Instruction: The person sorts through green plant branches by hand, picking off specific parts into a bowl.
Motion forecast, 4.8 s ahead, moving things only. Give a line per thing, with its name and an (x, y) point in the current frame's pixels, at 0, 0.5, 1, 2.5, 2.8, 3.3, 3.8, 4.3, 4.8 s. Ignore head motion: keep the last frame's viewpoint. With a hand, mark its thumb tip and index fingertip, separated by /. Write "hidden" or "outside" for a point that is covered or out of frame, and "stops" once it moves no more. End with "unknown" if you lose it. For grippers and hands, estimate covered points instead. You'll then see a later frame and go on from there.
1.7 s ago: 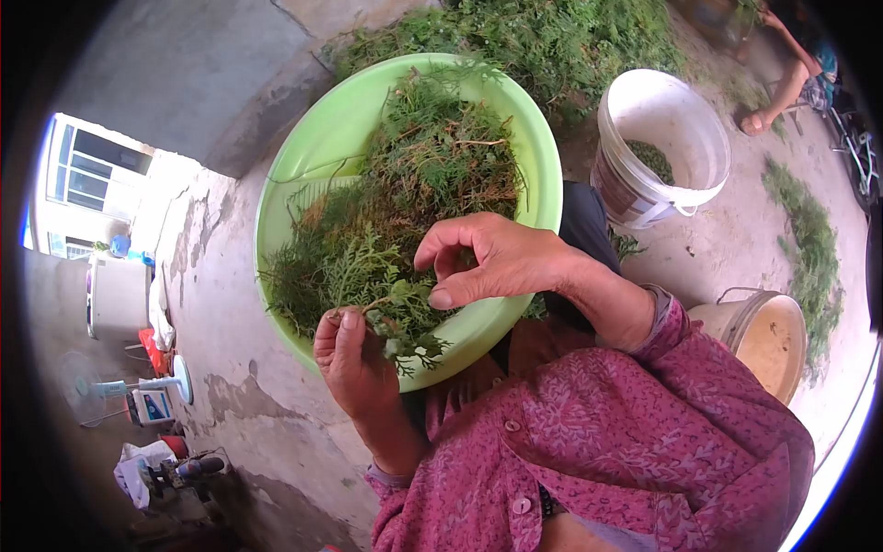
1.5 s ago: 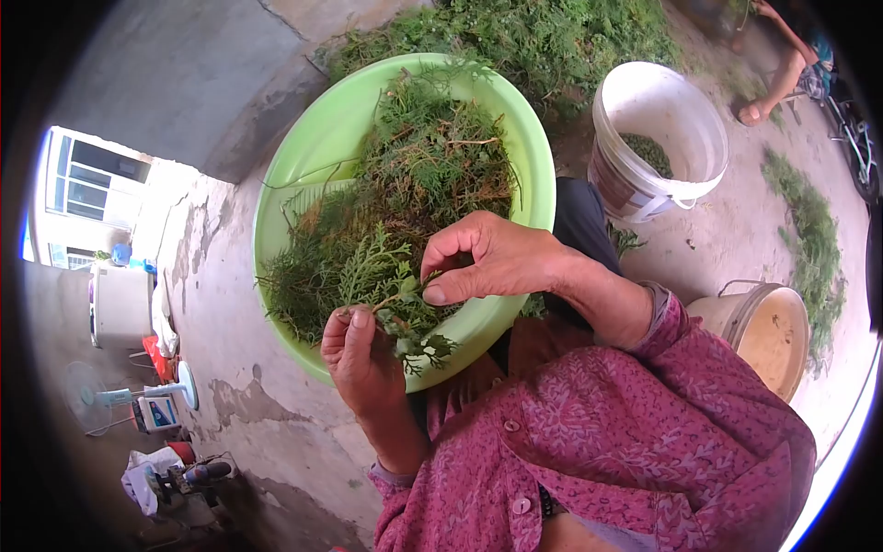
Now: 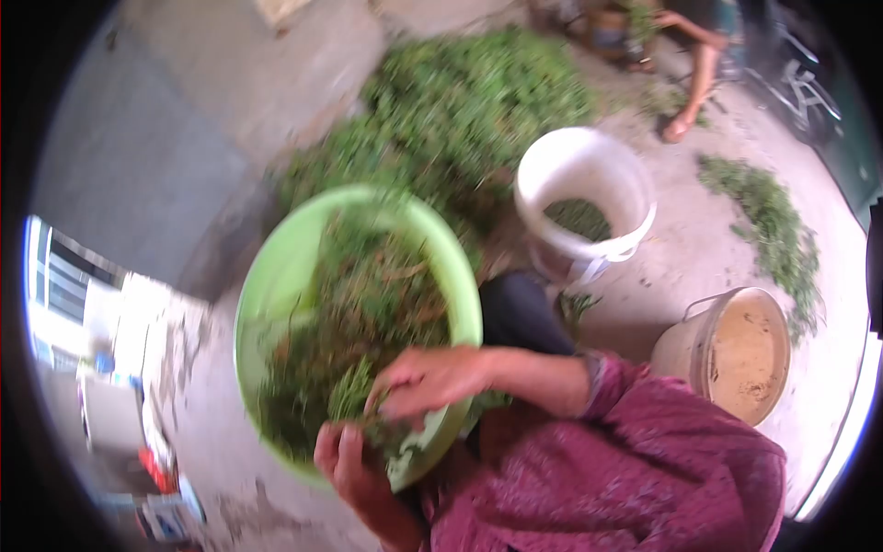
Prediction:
cypress sprig with green cones: (362, 403) (363, 401) hidden (363, 394) (362, 394) (372, 386) (353, 403) (356, 389) (358, 380)
left hand: (347, 428)/(358, 436) (369, 429)/(358, 421) unknown

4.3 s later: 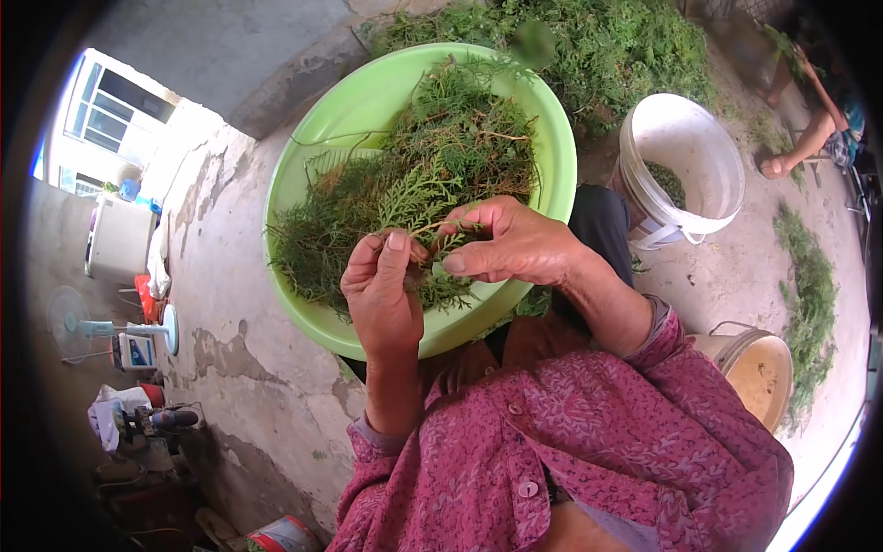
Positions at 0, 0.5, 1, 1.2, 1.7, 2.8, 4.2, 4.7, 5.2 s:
cypress sprig with green cones: (421, 224) (427, 215) (424, 222) (420, 225) (409, 223) (424, 227) (356, 248) (395, 236) (390, 245)
left hand: (393, 237)/(402, 236) (408, 248)/(412, 257) (422, 263)/(425, 281) (425, 268)/(424, 288) (420, 270)/(418, 303) (428, 272)/(425, 259) (313, 262)/(322, 251) (367, 254)/(371, 248) (396, 270)/(403, 270)
right hand: (447, 257)/(442, 250) (447, 294)/(445, 267) (445, 277)/(442, 263) (440, 280)/(431, 242) (440, 283)/(462, 279) (485, 247)/(488, 260) (575, 159)/(574, 155) (705, 133)/(702, 129) (432, 277)/(435, 265)

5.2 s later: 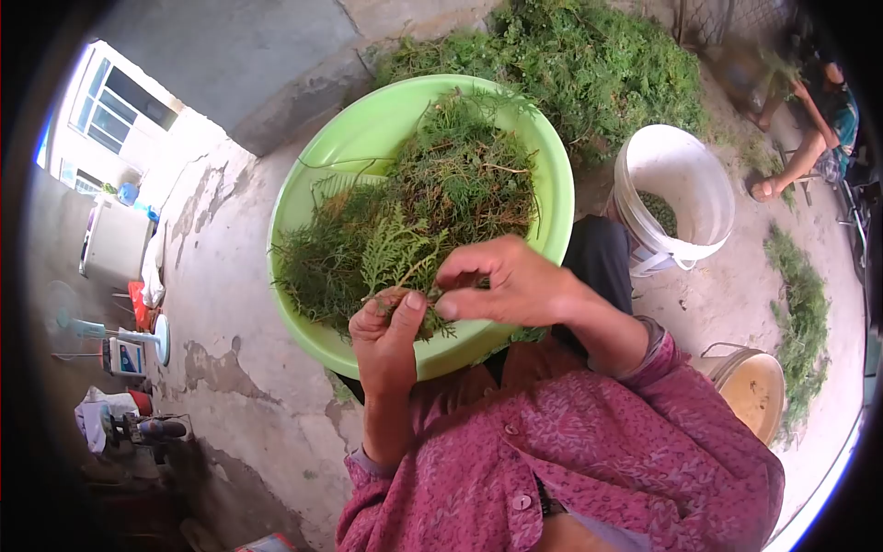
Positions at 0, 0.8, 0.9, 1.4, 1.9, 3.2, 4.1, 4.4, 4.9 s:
cypress sprig with green cones: (403, 269) (372, 274) (381, 273) (359, 271) (382, 270) hidden hidden hidden hidden
left hand: (407, 293)/(413, 292) (362, 290)/(369, 288) (373, 289)/(381, 286) (342, 282)/(347, 280) (390, 294)/(390, 288) (429, 271)/(430, 250) (428, 237)/(426, 230) (390, 223)/(397, 217) (400, 177)/(387, 175)
right hand: (444, 300)/(445, 289) (423, 307)/(419, 295) (413, 306)/(412, 294) (430, 320)/(417, 315) (407, 317)/(412, 291) (606, 149)/(606, 139) (567, 179)/(571, 168) (562, 183)/(566, 171) (560, 180)/(565, 171)

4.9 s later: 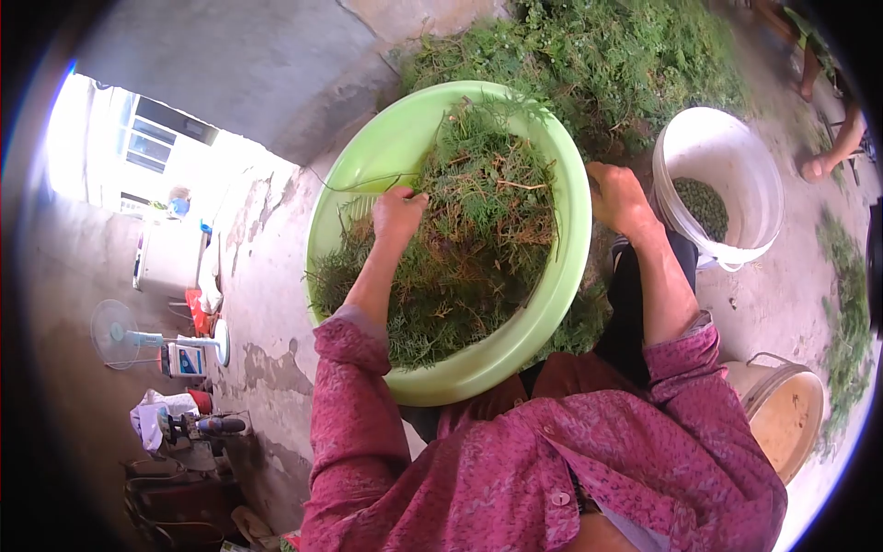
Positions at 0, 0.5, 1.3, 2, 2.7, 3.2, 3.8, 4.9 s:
left hand: (420, 196)/(409, 194) (427, 201)/(420, 196) (360, 223)/(374, 234) (513, 159)/(486, 116) (491, 322)/(504, 286) (433, 328)/(437, 325) (476, 331)/(485, 315) (472, 230)/(469, 185)
right hand: (584, 189)/(590, 177) (576, 189)/(581, 178) (582, 199)/(587, 188) (596, 204)/(602, 191) (581, 208)/(584, 194) (584, 208)/(578, 194) (575, 220)/(572, 202) (580, 211)/(585, 206)

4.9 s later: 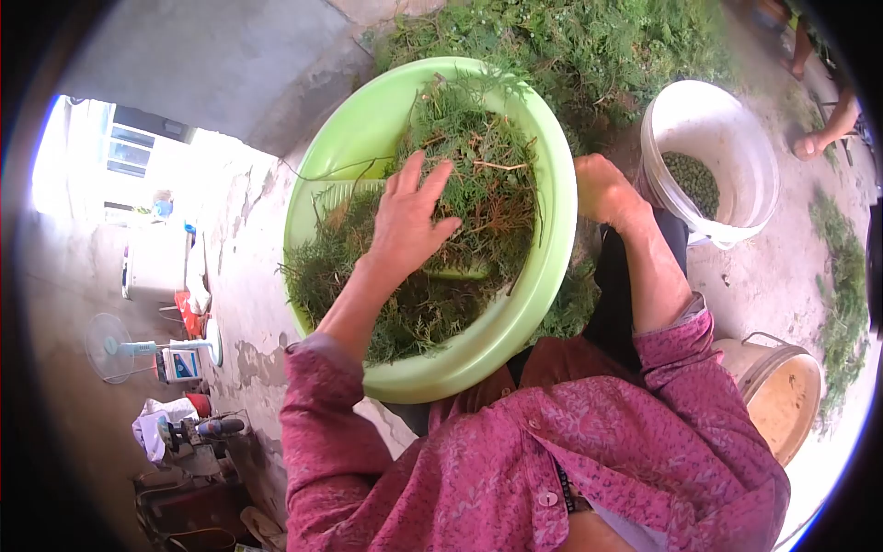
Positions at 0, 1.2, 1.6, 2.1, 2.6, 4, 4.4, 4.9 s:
feathery cypress sprig: hidden (342, 227) (351, 244) (340, 278) (329, 290) hidden hidden hidden
left hand: (449, 216)/(443, 168) (341, 246)/(343, 238) (343, 262)/(346, 254) (349, 300)/(352, 278) (343, 295)/(352, 294) (340, 306)/(325, 282) (424, 251)/(425, 223) (399, 294)/(404, 272)
right hand: (565, 190)/(570, 185) (569, 176)/(569, 160) (512, 198)/(507, 186) (366, 296)/(370, 290) (366, 342)/(346, 338) (618, 141)/(631, 124) (591, 158)/(600, 143) (578, 162)/(585, 147)

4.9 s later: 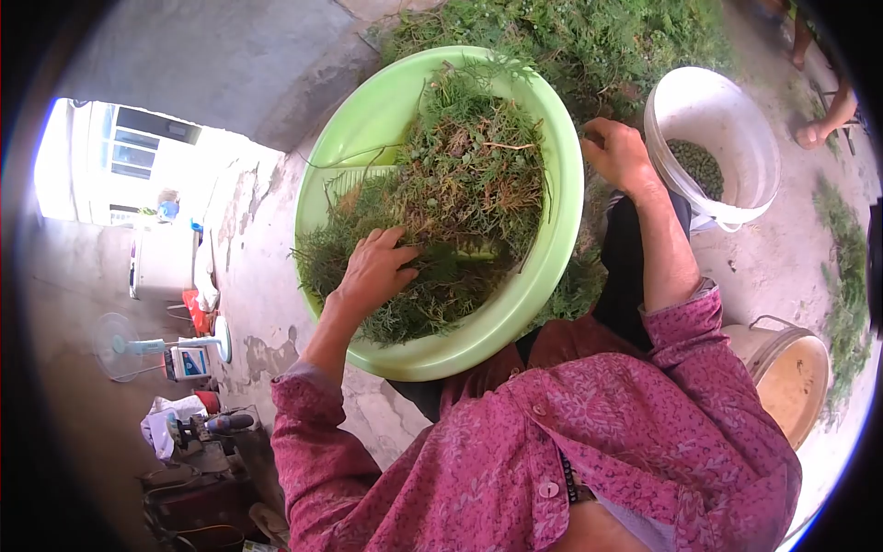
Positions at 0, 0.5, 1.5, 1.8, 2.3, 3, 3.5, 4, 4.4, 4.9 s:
small cluster of green cones: hidden hidden (389, 204) (393, 197) (397, 202) (405, 212) (418, 261) (404, 277) (392, 303) (398, 276)
left hand: (412, 274)/(416, 252) (434, 224)/(435, 211) (381, 204)/(394, 194) (386, 191)/(397, 184) (431, 184)/(424, 178) (388, 212)/(404, 211) (393, 263)/(418, 247) (403, 283)/(418, 289) (383, 278)/(401, 287) (348, 236)/(377, 232)
right hand: (584, 143)/(590, 129) (586, 147)/(589, 134) (581, 149)/(583, 133) (582, 149)/(584, 133) (583, 150)/(585, 135) (592, 125)/(594, 116) (450, 244)/(416, 190) (411, 280)/(391, 261) (426, 212)/(414, 199) (379, 264)/(380, 250)

